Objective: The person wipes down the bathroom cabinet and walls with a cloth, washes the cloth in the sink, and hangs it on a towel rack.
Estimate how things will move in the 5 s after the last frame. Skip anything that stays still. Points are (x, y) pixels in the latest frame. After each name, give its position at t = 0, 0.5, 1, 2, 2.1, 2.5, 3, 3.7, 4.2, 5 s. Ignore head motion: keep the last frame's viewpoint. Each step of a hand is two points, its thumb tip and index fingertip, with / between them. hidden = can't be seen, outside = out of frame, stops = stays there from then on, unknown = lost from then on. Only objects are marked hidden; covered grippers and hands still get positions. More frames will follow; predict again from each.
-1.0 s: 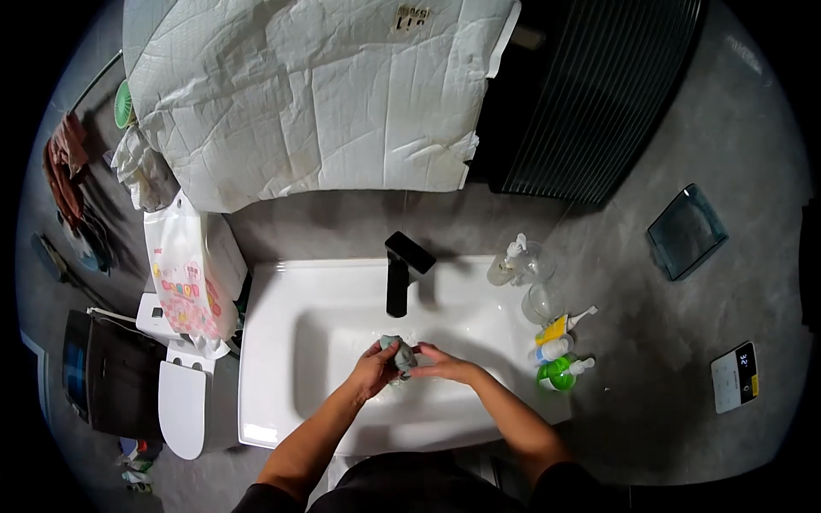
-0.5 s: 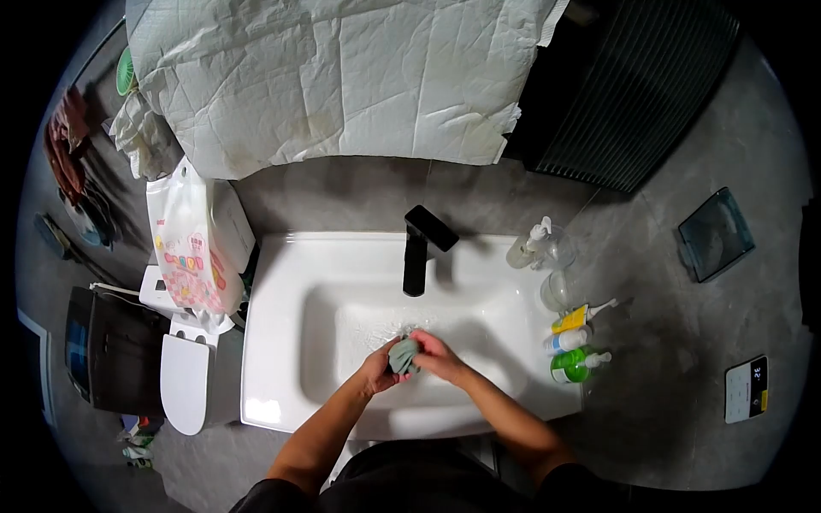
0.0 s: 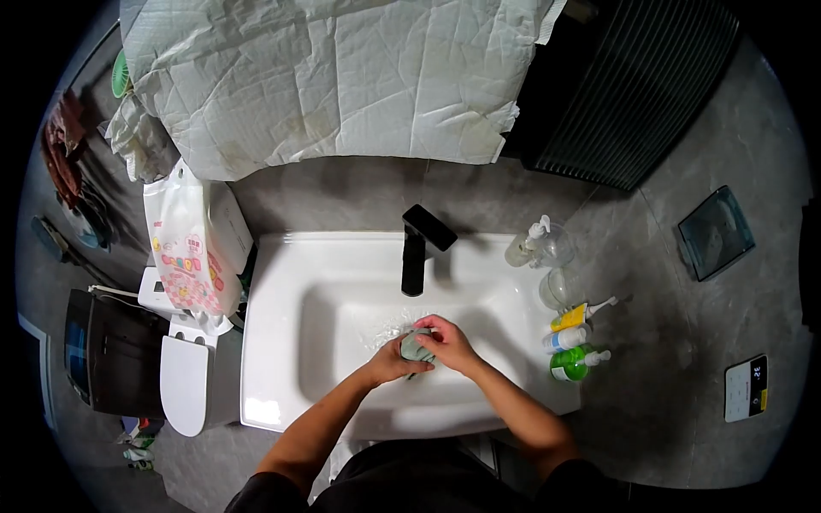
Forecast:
green cloth: (416, 346) (412, 349) (408, 343) (405, 346) (409, 351) (389, 349) (252, 370) (173, 367) (141, 350) (97, 259)
left hand: (430, 370)/(429, 340) (424, 373)/(419, 370) (408, 359)/(406, 353) (402, 345)/(404, 329) (406, 352)/(408, 336) (395, 365)/(384, 354) (211, 379)/(227, 362) (130, 366)/(136, 362) (109, 358)/(106, 321) (49, 240)/(54, 243)
right hand: (417, 345)/(413, 325) (426, 352)/(421, 341) (425, 358)/(421, 330) (411, 354)/(411, 347) (410, 367)/(408, 354) (395, 366)/(400, 355) (229, 400)/(230, 378) (114, 359)/(116, 355) (111, 337)/(103, 324) (78, 266)/(91, 266)

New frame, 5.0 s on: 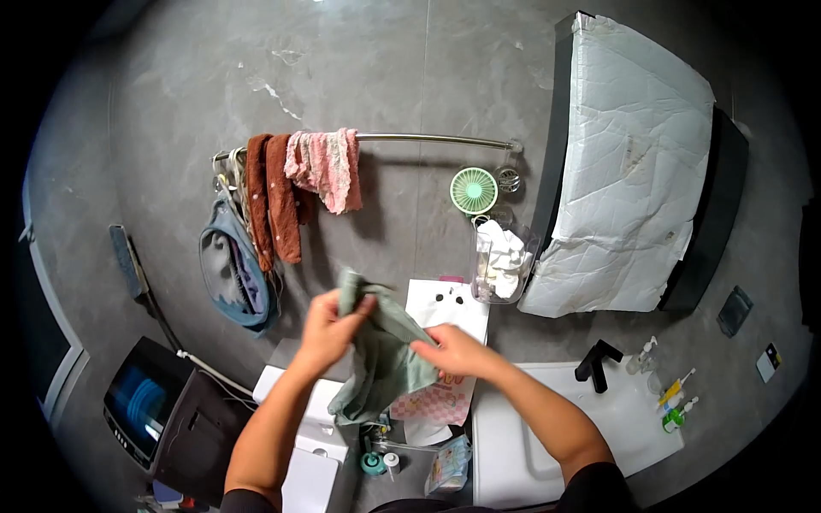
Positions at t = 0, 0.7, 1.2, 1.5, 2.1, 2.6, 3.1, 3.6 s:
green cloth: (378, 349) (384, 301) (404, 174) (407, 187) (396, 189) stops
left hand: (372, 301)/(373, 308) (335, 238)/(320, 259) (370, 116)/(352, 86) (377, 134)/(368, 120) (353, 140)/(339, 132) (341, 139)/(345, 122) (389, 324)/(387, 320) (501, 460)/(518, 436)
right hand: (414, 348)/(419, 354) (443, 241)/(433, 235) (424, 115)/(427, 100) (416, 135)/(428, 129) (420, 151)/(429, 140) (440, 148)/(439, 133) (418, 335)/(421, 336) (519, 464)/(526, 441)

